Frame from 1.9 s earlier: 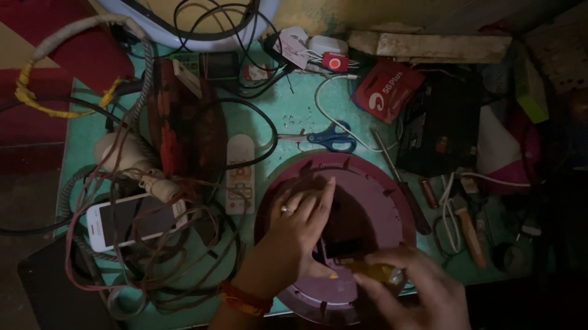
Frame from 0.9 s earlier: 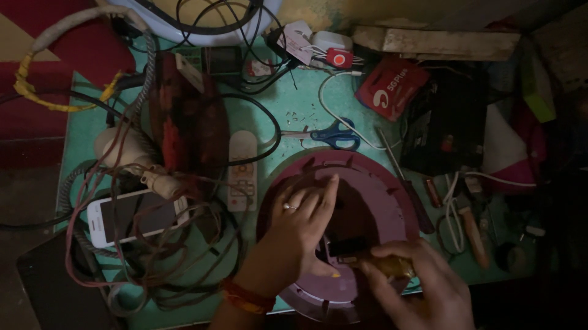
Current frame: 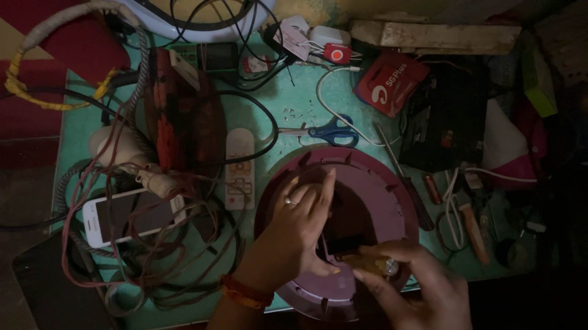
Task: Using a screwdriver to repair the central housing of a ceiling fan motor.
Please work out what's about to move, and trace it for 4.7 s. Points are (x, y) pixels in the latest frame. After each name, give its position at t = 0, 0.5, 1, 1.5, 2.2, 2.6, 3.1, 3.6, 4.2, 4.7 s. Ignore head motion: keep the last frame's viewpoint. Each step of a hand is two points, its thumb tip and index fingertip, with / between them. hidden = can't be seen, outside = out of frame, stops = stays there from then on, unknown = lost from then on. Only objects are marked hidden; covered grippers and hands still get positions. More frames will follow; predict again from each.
yellow-handled screwdriver: (369, 263) (370, 257) (367, 262) (372, 255) (369, 237) (363, 232) (358, 232) (363, 235) (365, 243) (366, 244)
right hand: (362, 272)/(375, 252) (358, 265)/(384, 244) (357, 271)/(371, 252) (361, 266)/(374, 240) (356, 251)/(368, 223) (352, 247)/(364, 216) (351, 249)/(355, 217) (363, 252)/(363, 217) (374, 253)/(378, 217) (376, 255)/(376, 222)

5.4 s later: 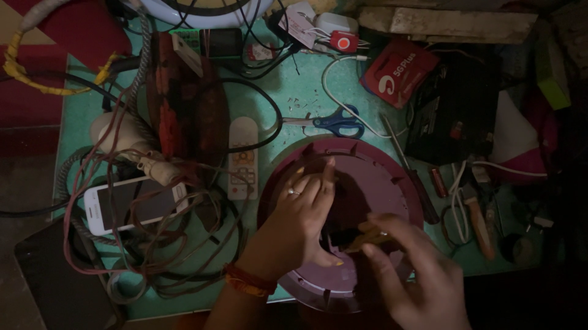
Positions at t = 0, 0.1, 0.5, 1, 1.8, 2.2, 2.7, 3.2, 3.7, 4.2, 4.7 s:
yellow-handled screwdriver: (367, 239) (363, 241) (378, 236) (383, 231) (389, 228) (389, 228) (386, 231) (385, 232) (388, 233) (391, 238) (388, 246)
right hand: (372, 250)/(376, 217) (368, 253)/(370, 224) (383, 249)/(390, 218) (394, 238)/(407, 207) (403, 227)/(416, 199) (403, 227)/(415, 200) (405, 233)/(415, 208) (392, 235)/(411, 207) (387, 234)/(413, 210) (389, 246)/(415, 201) (382, 258)/(395, 220)

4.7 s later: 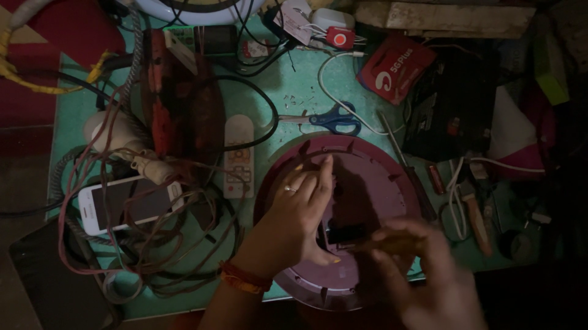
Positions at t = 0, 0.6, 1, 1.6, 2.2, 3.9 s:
yellow-handled screwdriver: (386, 245) (373, 260) (371, 257) (373, 257) (366, 251) (390, 243)
right hand: (380, 257)/(393, 218) (362, 270)/(380, 244) (368, 267)/(372, 246) (366, 266)/(375, 245) (359, 259)/(361, 235) (380, 258)/(389, 226)

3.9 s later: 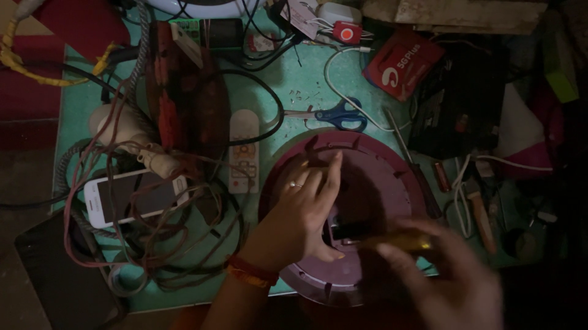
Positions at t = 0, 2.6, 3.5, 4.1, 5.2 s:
yellow-handled screwdriver: (391, 241) hidden (396, 264) (392, 255) (453, 249)

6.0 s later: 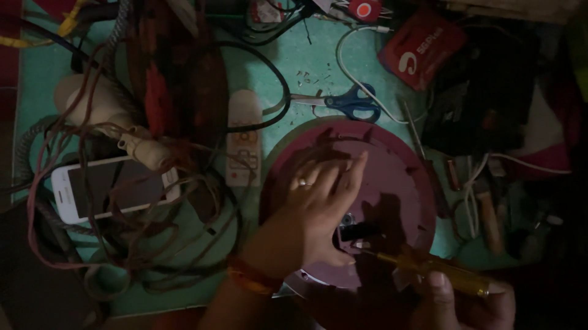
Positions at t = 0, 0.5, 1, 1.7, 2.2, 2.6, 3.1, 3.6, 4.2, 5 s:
yellow-handled screwdriver: (426, 269) (418, 275) (410, 274) (406, 270) (409, 273) (404, 267) (402, 263) (406, 250) (399, 246) (394, 236)
left hand: (354, 270)/(364, 156) (350, 266)/(367, 158) (345, 268)/(364, 155) (345, 267)/(360, 156) (347, 263)/(359, 155) (355, 224)/(360, 151) (344, 266)/(359, 151) (347, 264)/(359, 151) (349, 258)/(357, 151) (348, 258)/(356, 150)
right hand: (436, 266)/(454, 270) (431, 281)/(443, 271) (415, 269)/(425, 258) (397, 275)/(405, 253) (416, 281)/(417, 258) (397, 270)/(404, 252) (390, 269)/(391, 254) (397, 256)/(403, 244) (394, 250)/(394, 242) (388, 243)/(390, 233)

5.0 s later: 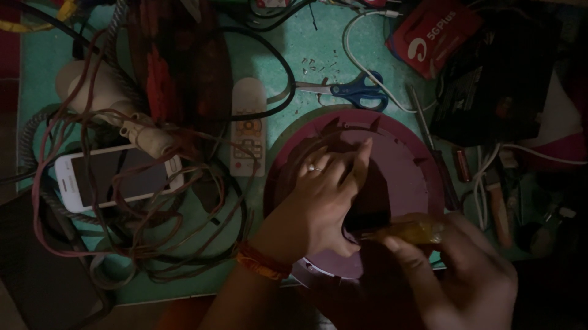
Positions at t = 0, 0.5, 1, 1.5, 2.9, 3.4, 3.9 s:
yellow-handled screwdriver: (404, 232) (399, 235) (398, 239) (403, 210) (427, 279) (418, 284) (409, 285)
left hand: (355, 254)/(366, 143) (356, 257)/(365, 141) (356, 258)/(366, 142) (352, 256)/(365, 147) (362, 258)/(371, 144) (356, 255)/(375, 144) (353, 221)/(378, 144)
right hand: (397, 240)/(400, 230) (394, 243)/(394, 236) (393, 242)/(388, 231) (396, 216)/(407, 210) (456, 279)/(460, 269) (450, 295)/(448, 281) (412, 292)/(415, 277)

